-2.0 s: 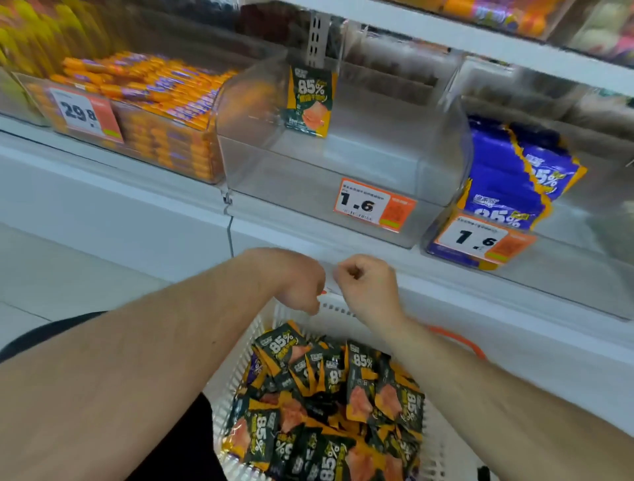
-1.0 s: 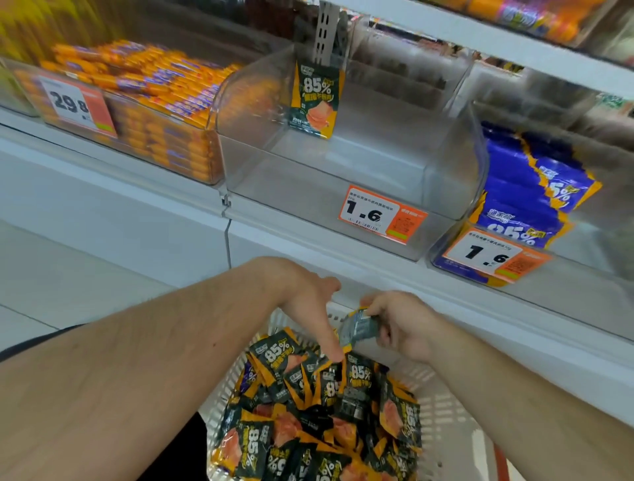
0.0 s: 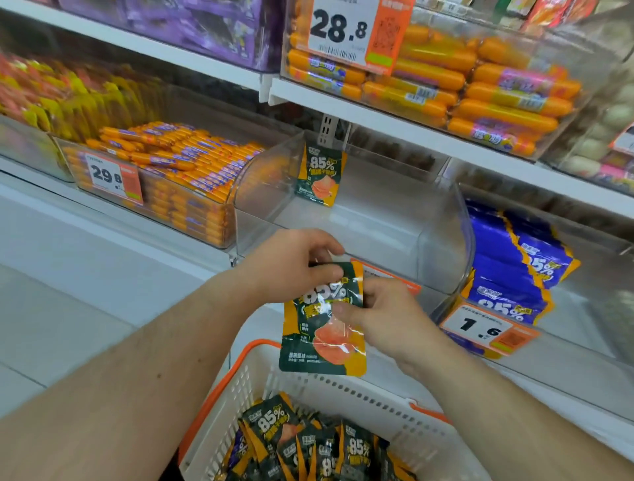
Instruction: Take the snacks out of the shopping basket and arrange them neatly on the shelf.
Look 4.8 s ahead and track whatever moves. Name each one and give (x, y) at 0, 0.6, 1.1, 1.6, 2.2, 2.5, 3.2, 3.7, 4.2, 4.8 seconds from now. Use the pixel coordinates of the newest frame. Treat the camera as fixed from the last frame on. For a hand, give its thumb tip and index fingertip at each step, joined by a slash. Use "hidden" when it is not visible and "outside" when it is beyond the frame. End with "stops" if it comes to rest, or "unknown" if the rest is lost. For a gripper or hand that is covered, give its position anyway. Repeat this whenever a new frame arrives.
green and orange 85% snack packet: (323, 319) (326, 174) (319, 178) stops
green and orange 85% snack packet: (357, 452) (357, 452) (357, 452) (357, 452) (357, 452) (357, 452) (354, 437) (327, 366) (330, 302) (339, 181)
left hand: (341, 267)/(344, 253) (287, 197)/(262, 164) (296, 204)/(273, 181) (303, 202)/(283, 177) (319, 340)/(316, 324) (307, 378)/(297, 362) (322, 359)/(312, 346) (320, 334)/(329, 335) (323, 273)/(336, 256) (276, 207)/(269, 170)
right hand: (331, 304)/(329, 301) (340, 170)/(340, 184) (312, 187)/(324, 193) (315, 184)/(330, 189) (336, 254)/(334, 268) (331, 403)/(326, 414) (351, 409)/(336, 412) (372, 355)/(351, 349) (343, 306)/(340, 293) (337, 186)/(354, 184)

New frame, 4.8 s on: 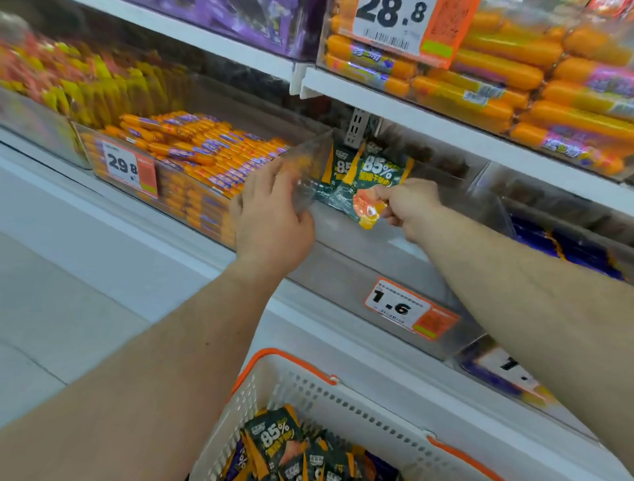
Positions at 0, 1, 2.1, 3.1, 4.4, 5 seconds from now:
green and orange 85% snack packet: (371, 186) (346, 179) (348, 185) (348, 185) hidden hidden
green and orange 85% snack packet: hidden hidden outside (361, 336) (346, 181) (346, 180)
left hand: (299, 211)/(294, 170) (313, 217)/(300, 176) (336, 396)/(334, 369) (347, 336)/(352, 323) (310, 210)/(290, 172) (361, 242)/(360, 229)
right hand: (366, 191)/(385, 190) (342, 184)/(364, 200) outside/(339, 460) (397, 293)/(404, 271) (338, 188)/(354, 196) (379, 185)/(369, 182)

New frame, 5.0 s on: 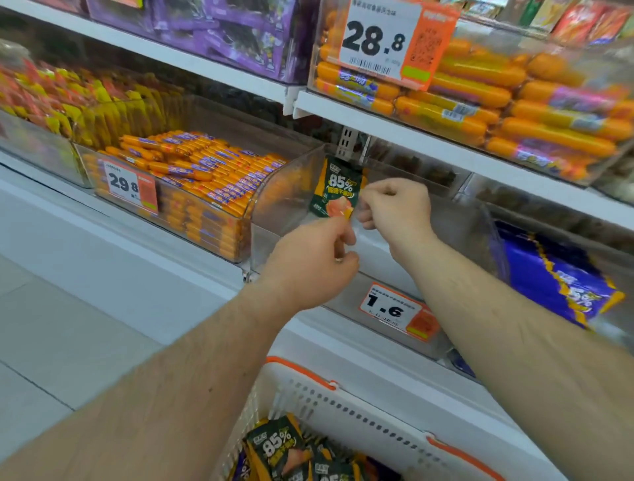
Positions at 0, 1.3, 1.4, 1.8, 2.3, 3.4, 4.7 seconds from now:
green and orange 85% snack packet: hidden (328, 479) (329, 448) (334, 360) (373, 222) (337, 194) (335, 194)
left hand: (353, 250)/(353, 237) (332, 377)/(321, 362) (323, 374)/(313, 348) (327, 349)/(326, 331) (300, 209)/(283, 196) (313, 232)/(282, 188) (333, 414)/(330, 386)
right hand: (368, 196)/(359, 193) (339, 445)/(347, 447) (345, 415)/(351, 419) (369, 335)/(370, 336) (389, 231)/(385, 234) (335, 205)/(352, 217) (317, 473)/(328, 463)

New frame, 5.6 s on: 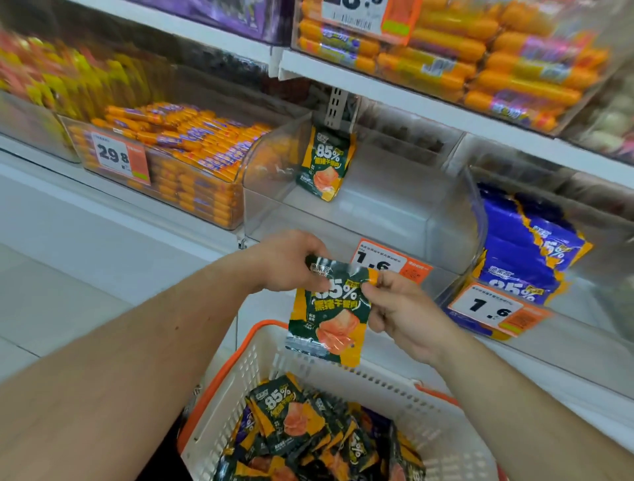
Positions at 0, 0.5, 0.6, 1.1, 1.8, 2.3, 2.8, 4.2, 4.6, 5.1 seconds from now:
green and orange 85% snack packet: (330, 311) (361, 187) (367, 168) (322, 163) stops
green and orange 85% snack packet: hidden hidden hidden hidden hidden hidden (322, 422) (315, 350) (332, 279) (343, 173)
left hand: (330, 287)/(327, 273) (292, 179)/(289, 173) (288, 179)/(274, 159) (302, 200)/(274, 159) (303, 201)/(285, 165) (352, 271)/(360, 267) (320, 346)/(315, 327) (317, 325)/(313, 301) (334, 259)/(333, 247) (298, 196)/(264, 153)
right hand: (358, 290)/(359, 291) (387, 185)/(390, 186) (387, 163)/(389, 165) (337, 155)/(337, 162) (328, 175)/(341, 175) (363, 186)/(354, 184) (331, 395)/(329, 399) (326, 354)/(325, 340) (347, 285)/(342, 289) (351, 177)/(359, 180)

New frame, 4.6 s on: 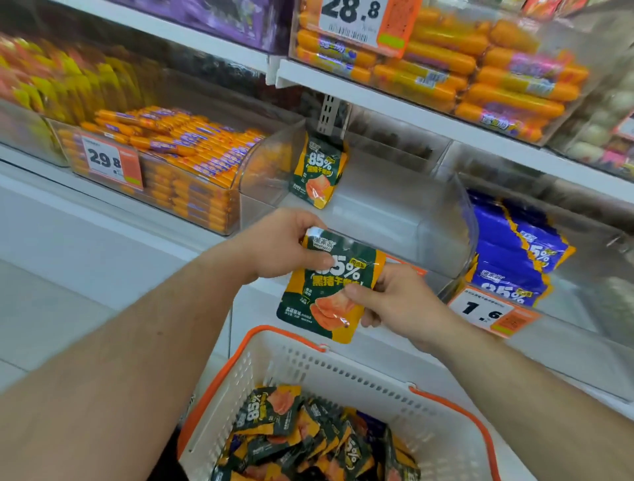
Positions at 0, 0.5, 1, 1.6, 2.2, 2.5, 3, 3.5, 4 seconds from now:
green and orange 85% snack packet: (331, 285) (339, 179) (316, 171) (321, 169) (319, 174) stops
green and orange 85% snack packet: (267, 409) (267, 409) (267, 409) (267, 409) (267, 409) (267, 409) (271, 408) (321, 364) (333, 301)
left hand: (333, 265)/(331, 252) (295, 202)/(261, 160) (299, 204)/(278, 181) (317, 195)/(297, 170) (322, 342)/(313, 330) (324, 346)/(315, 334) (326, 341)/(313, 329) (315, 328)/(293, 312) (319, 282)/(323, 270)
right hand: (345, 290)/(340, 294) (346, 183)/(354, 186) (317, 174)/(328, 181) (322, 179)/(337, 192) (336, 307)/(332, 322) (306, 398)/(315, 402) (287, 404)/(295, 405) (346, 354)/(331, 356) (384, 322)/(363, 299)

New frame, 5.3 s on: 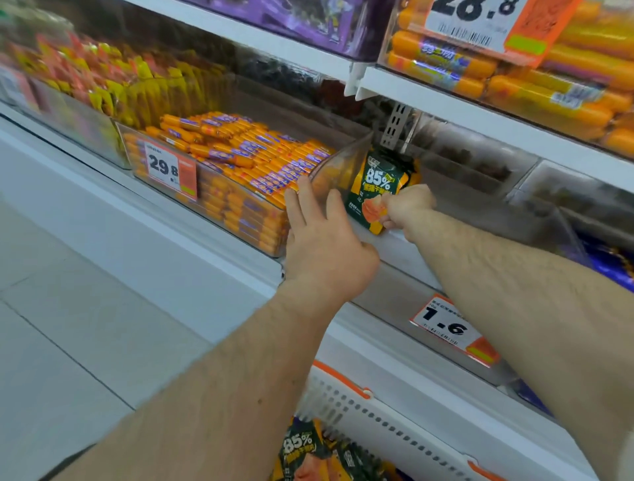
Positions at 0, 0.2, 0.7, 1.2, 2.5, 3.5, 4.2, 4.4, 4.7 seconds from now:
green and orange 85% snack packet: (302, 452) (302, 452) (302, 452) (302, 452) (367, 389) (391, 198) (377, 196) (388, 197) (388, 197)
left hand: (358, 242)/(333, 189) (358, 242)/(334, 190) (414, 281)/(419, 282) (369, 396)/(355, 381) (365, 369)/(362, 342) (359, 231)/(316, 177) (362, 238)/(339, 199) (399, 236)/(385, 219) (401, 375)/(395, 370)
right hand: (379, 196)/(387, 206) (376, 201)/(395, 208) (422, 207)/(417, 225) (374, 399)/(372, 420) (391, 422)/(387, 412) (408, 190)/(408, 199) (389, 202)/(401, 211) (412, 205)/(401, 208) (424, 285)/(407, 282)

